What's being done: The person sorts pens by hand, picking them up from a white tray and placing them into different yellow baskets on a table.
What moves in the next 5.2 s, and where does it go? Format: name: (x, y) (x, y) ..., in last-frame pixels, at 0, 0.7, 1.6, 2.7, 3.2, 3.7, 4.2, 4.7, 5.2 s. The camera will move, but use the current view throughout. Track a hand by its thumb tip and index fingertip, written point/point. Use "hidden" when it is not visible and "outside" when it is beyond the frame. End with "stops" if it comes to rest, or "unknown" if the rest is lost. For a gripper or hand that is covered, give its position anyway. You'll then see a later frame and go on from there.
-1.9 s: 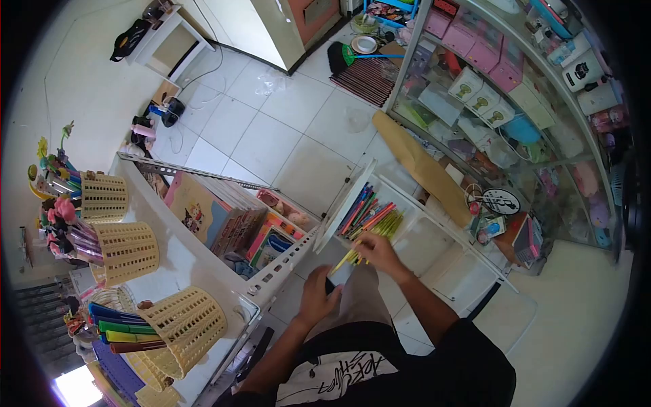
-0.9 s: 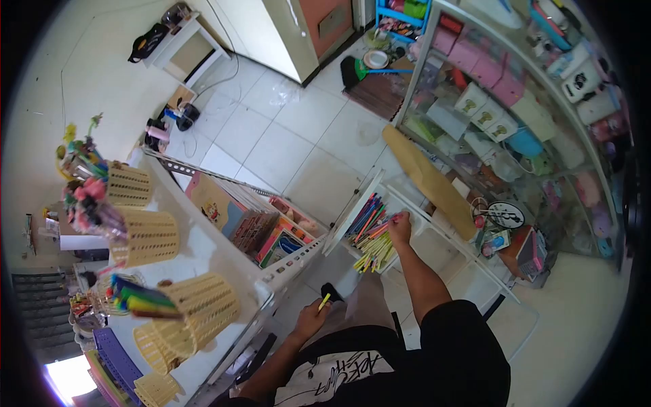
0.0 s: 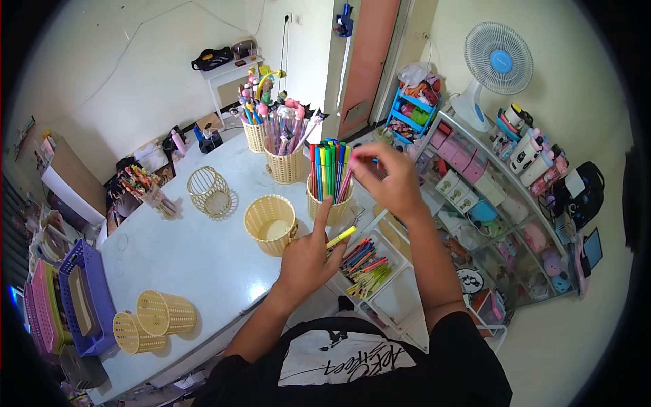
yellow pen: (339, 238) (339, 232) (333, 167) (333, 167) hidden hidden hidden hidden hidden
red pen: (373, 266) (373, 266) (373, 266) (373, 266) (373, 266) (375, 266) (355, 294) (335, 312) (352, 291)
bright pink pen: hidden hidden hidden hidden hidden hidden hidden (369, 271) (353, 298)
left hand: (342, 244)/(321, 199) (351, 237)/(322, 194) (351, 241)/(319, 198) (305, 336)/(298, 336) (285, 354)/(282, 358) (319, 323)/(313, 323) (358, 293)/(353, 296) (337, 311)/(331, 315) (359, 290)/(357, 286)
right hand: (357, 163)/(363, 143) (348, 228)/(353, 208) (369, 165)/(378, 146) (381, 277)/(380, 278) (384, 266)/(384, 257) (388, 264)/(387, 262) (369, 275)/(368, 274) (377, 270)/(374, 268) (371, 288)/(368, 286)

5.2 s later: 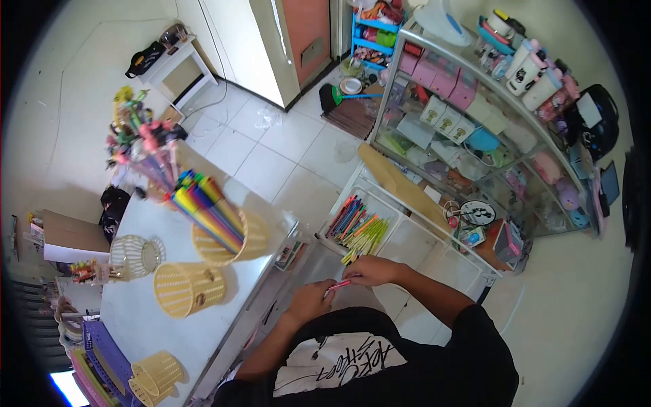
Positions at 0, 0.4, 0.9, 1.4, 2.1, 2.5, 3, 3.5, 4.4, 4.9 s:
red pen: (331, 290) (301, 301) (293, 309) (243, 309) (192, 248) hidden hidden hidden hidden hidden
bright pink pen: (342, 283) (313, 282) (208, 234) (224, 241) stops
left hand: (336, 289)/(335, 283) (308, 304)/(308, 295) (301, 315)/(299, 302) (250, 315)/(260, 312) (273, 308)/(277, 285) (309, 315)/(314, 310) (306, 320)/(307, 319) (308, 309)/(309, 308) (314, 292)/(316, 299) (319, 295)/(318, 299)
right hand: (352, 282)/(349, 279) (312, 282)/(310, 272) (197, 220)/(199, 197) (251, 327)/(235, 304) (188, 232)/(174, 209) (345, 228)/(348, 219) (346, 231)/(352, 236) (349, 225)/(353, 230) (346, 224)/(351, 228) (358, 228)/(359, 229)

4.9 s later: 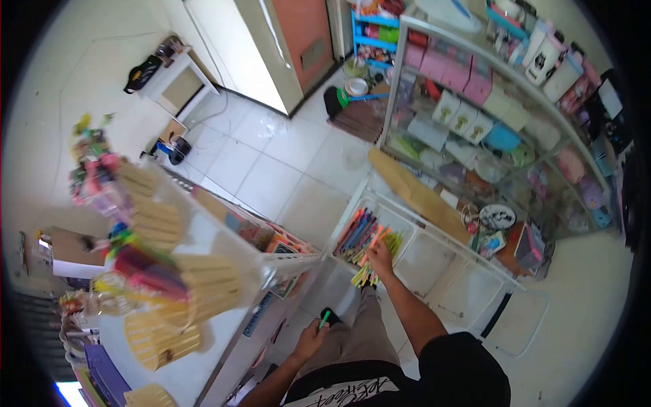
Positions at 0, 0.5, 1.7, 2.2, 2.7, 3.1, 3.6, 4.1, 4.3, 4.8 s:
green pen: (323, 321) (241, 387) outside (128, 310) hidden hidden hidden hidden hidden hidden
orange pen: (373, 242) (336, 234) (119, 316) (119, 316) hidden hidden hidden hidden hidden hidden
left hand: (324, 323)/(323, 327) (250, 388)/(230, 387) (220, 393)/(174, 357) (222, 383)/(157, 359) (133, 372)/(91, 288) (154, 387)/(85, 312) (314, 345)/(317, 347) (303, 343)/(303, 343) (313, 336)/(312, 335) (331, 319)/(328, 317)
right hand: (368, 247)/(370, 247) (335, 247)/(391, 165) outside (135, 318)/(101, 277) (111, 341)/(114, 215) (118, 293)/(127, 207) (368, 318)/(373, 304) (384, 238)/(393, 229) (380, 235)/(391, 225) (383, 230)/(392, 227)

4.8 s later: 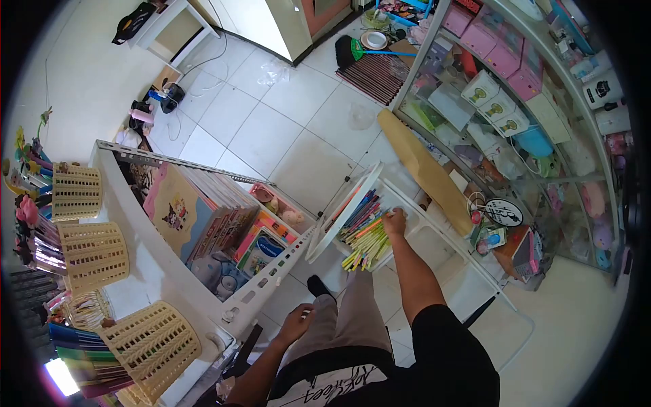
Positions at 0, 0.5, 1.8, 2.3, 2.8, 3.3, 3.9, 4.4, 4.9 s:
orange pen: (372, 226) (375, 226) (305, 343) outside outside hidden (103, 403) hidden hidden
left hand: (314, 312)/(312, 306) (335, 302)/(333, 293) (307, 357)/(303, 356) outside outside outside outside outside outside
right hand: (384, 213)/(394, 210) (383, 218)/(392, 217) (400, 234)/(408, 231) unknown

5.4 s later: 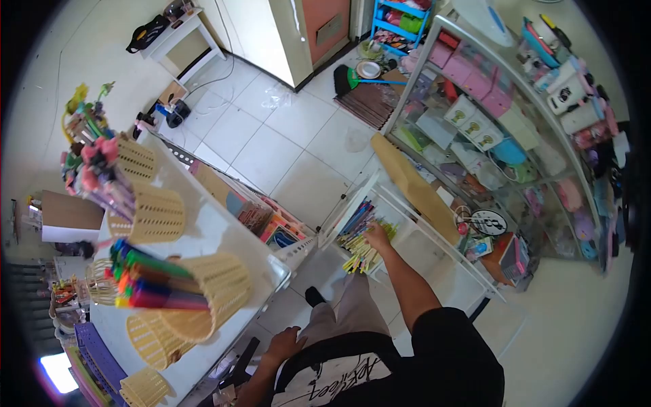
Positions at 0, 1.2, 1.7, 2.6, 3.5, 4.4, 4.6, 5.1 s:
bright pink pen: hidden (354, 261) (329, 293) (293, 388) (213, 386) (174, 306) (174, 306) hidden
black pen: hidden hidden hidden (367, 257) (135, 376) hidden hidden hidden
left hand: (307, 339)/(300, 331) (357, 271)/(355, 270) (330, 299)/(326, 299) (308, 386)/(292, 375) (243, 395)/(204, 383) (253, 379)/(184, 354) (250, 380)/(199, 373) (293, 330)/(288, 328)
right hand: (358, 235)/(364, 228) (358, 245)/(360, 240) (349, 211)/(355, 210) (428, 223)/(439, 208) outside (164, 323)/(126, 305) (238, 308)/(240, 284) (359, 305)/(358, 298)

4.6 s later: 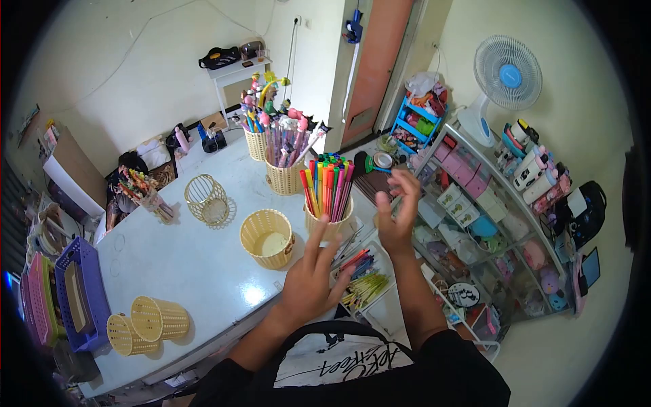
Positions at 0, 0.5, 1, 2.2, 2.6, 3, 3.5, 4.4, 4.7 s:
bright pink pen: hidden hidden hidden (341, 297) (325, 311) (331, 309) (351, 295) (342, 268) (360, 245)
blue pen: hidden hidden hidden hidden (362, 269) (372, 275) (396, 251) (347, 193) (347, 193)
left hand: (347, 267)/(335, 236) (293, 339)/(286, 339) (285, 356)/(281, 359) (345, 296)/(344, 297) (329, 310)/(327, 312) (335, 308)/(331, 310) (360, 297)/(360, 278) (349, 275)/(321, 225) (351, 270)/(319, 218)
right hand: (376, 196)/(393, 175) (357, 325)/(355, 321) (350, 265)/(358, 261) (363, 265)/(364, 267) (364, 265)/(369, 271) (376, 268)/(376, 273) (401, 246)/(411, 240) (354, 253)/(366, 221) (379, 228)/(403, 214)

